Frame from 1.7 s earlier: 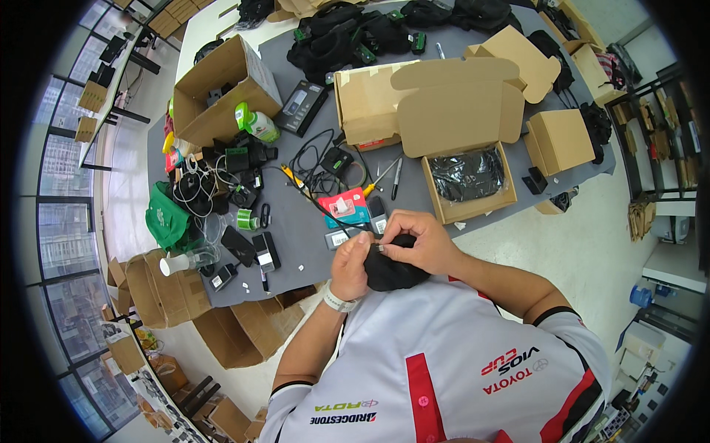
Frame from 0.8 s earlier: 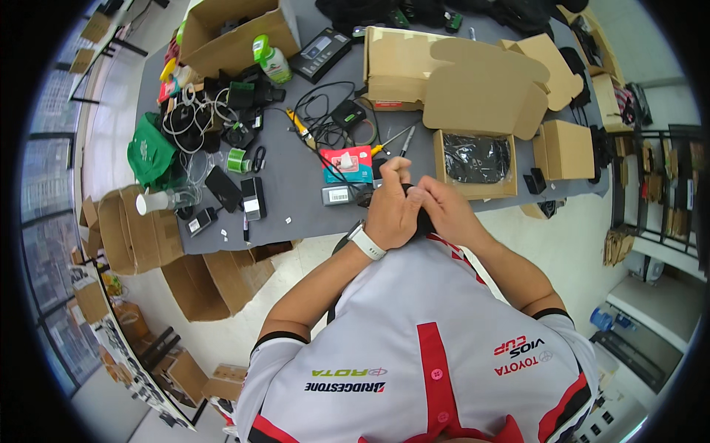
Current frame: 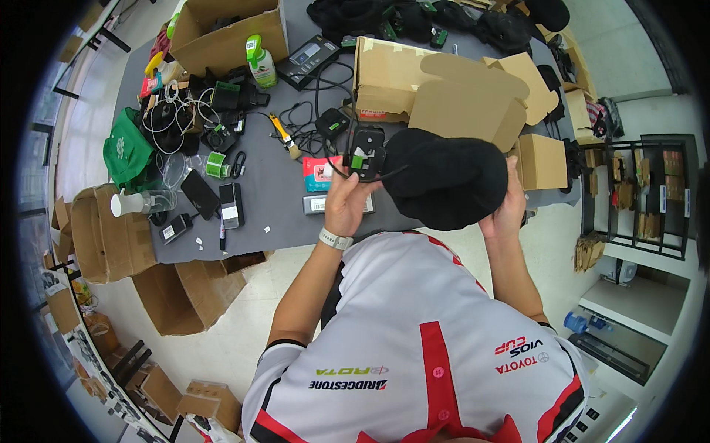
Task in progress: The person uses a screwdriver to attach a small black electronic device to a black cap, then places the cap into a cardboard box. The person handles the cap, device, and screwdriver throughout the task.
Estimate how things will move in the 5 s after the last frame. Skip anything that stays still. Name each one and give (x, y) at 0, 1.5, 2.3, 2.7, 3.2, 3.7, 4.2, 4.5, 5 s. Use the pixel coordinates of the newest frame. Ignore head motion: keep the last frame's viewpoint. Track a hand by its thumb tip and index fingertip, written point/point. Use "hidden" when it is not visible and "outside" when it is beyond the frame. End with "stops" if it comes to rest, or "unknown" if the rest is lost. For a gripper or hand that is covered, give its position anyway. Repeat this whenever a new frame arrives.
black cap with attached device: (444, 179) (449, 207) (410, 181) (365, 154) (312, 161) (317, 154) (395, 193) (381, 189) (460, 204)
long black cable: (331, 164) (366, 184) (485, 200) (464, 215) (471, 250) (456, 240) (306, 165) (443, 204) (470, 222)
left hand: (351, 174)/(356, 150) (376, 191)/(378, 181) (360, 138)/(351, 125) (312, 117)/(308, 112) (265, 119)/(261, 114) (270, 121)/(269, 115) (360, 141)/(359, 135) (333, 137)/(334, 131) (445, 217)/(462, 187)
right hand: (516, 160)/(489, 149) (500, 182)/(479, 178) (499, 215)/(486, 220) (511, 267)/(508, 277) (558, 323)/(557, 328) (522, 309)/(521, 311) (439, 212)/(443, 194) (436, 216)/(433, 211) (478, 183)/(458, 194)

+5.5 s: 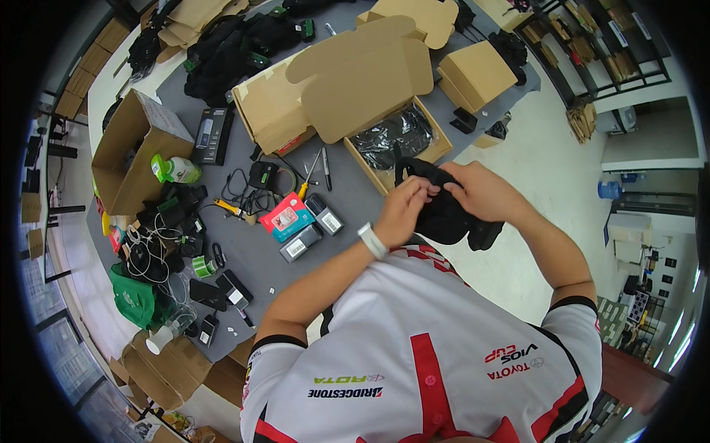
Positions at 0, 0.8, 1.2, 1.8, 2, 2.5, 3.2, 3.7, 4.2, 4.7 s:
black cap with attached device: (446, 208) (418, 129) (415, 139) (413, 160) (411, 188) (465, 143) (378, 161) (411, 150) (367, 126) (352, 161)
long black cable: (399, 164) (354, 164) (328, 165) (343, 173) (350, 209) (355, 173) (345, 177) (338, 179) (357, 186) (360, 180)
left hand: (432, 207)/(439, 185) (395, 149)/(394, 143) (328, 160)/(331, 143) (337, 188)/(321, 177) (364, 212)/(357, 198) (320, 220)/(318, 220) (390, 187)/(394, 193) (304, 216)/(301, 213) (341, 219)/(343, 225) (342, 175)/(347, 179)
right hand: (449, 192)/(442, 179) (462, 146)/(462, 125) (454, 129)/(455, 120) (456, 164)/(450, 155) (453, 181)/(442, 168) (485, 124)/(484, 112) (425, 177)/(403, 154) (433, 128)/(426, 123) (400, 133)/(397, 118) (378, 164)/(369, 149)

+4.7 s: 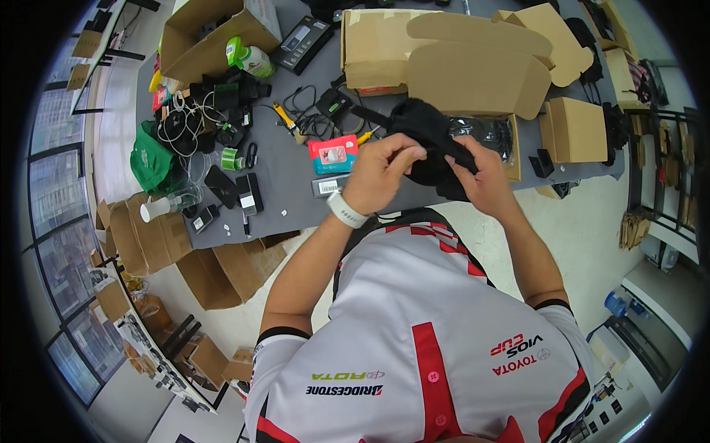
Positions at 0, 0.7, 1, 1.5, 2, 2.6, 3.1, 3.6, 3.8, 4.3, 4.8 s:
black cap with attached device: (429, 142) (448, 117) (410, 156) (430, 145) (409, 152) (404, 162) (467, 126) (474, 148) (489, 148) (482, 146) (472, 136)
long black cable: (427, 164) (421, 172) (405, 186) (405, 176) hidden hidden (468, 112) (480, 140) hidden hidden hidden
left hand: (414, 150)/(415, 156) (383, 200)/(383, 203) (396, 159)/(397, 168) (371, 164)/(361, 159) (417, 157)/(420, 158) (397, 153)/(408, 149) (467, 207)/(472, 149) (462, 178)/(472, 157) (460, 171)/(468, 155) (472, 143)/(470, 140) (459, 163)/(449, 118)
right hand: (453, 160)/(452, 141) (461, 147)/(466, 134) (424, 177)/(428, 159) (444, 160)/(454, 144) (431, 197)/(428, 174) (431, 204)/(424, 183) (476, 134)/(488, 127) (476, 163)/(476, 155) (495, 176)/(493, 161) (496, 133)/(489, 126) (485, 131)/(503, 117)

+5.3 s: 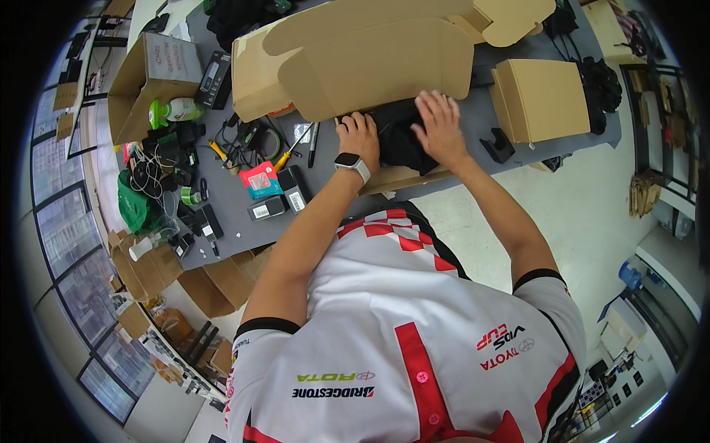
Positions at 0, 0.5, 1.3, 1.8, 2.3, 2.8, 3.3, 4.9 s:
black cap with attached device: (399, 135) (402, 136) (402, 136) (405, 129) (403, 122) (391, 125) (393, 126) (372, 137)
small black device with green label: (247, 136) (247, 136) (247, 136) (247, 136) (247, 136) (247, 136) (247, 136) (317, 156)
left hand: (370, 155)/(365, 114) (368, 163)/(364, 118) (372, 170)/(359, 122) (367, 159)/(359, 112) (368, 156)/(357, 112) (371, 157)/(359, 114) (324, 153)/(310, 140) (315, 175)/(296, 136)
right hand: (411, 136)/(413, 101) (396, 169)/(375, 120) (392, 151)/(375, 128) (430, 148)/(417, 106) (429, 123)/(422, 117) (425, 127)/(418, 112) (421, 139)/(418, 130) (330, 171)/(329, 168)

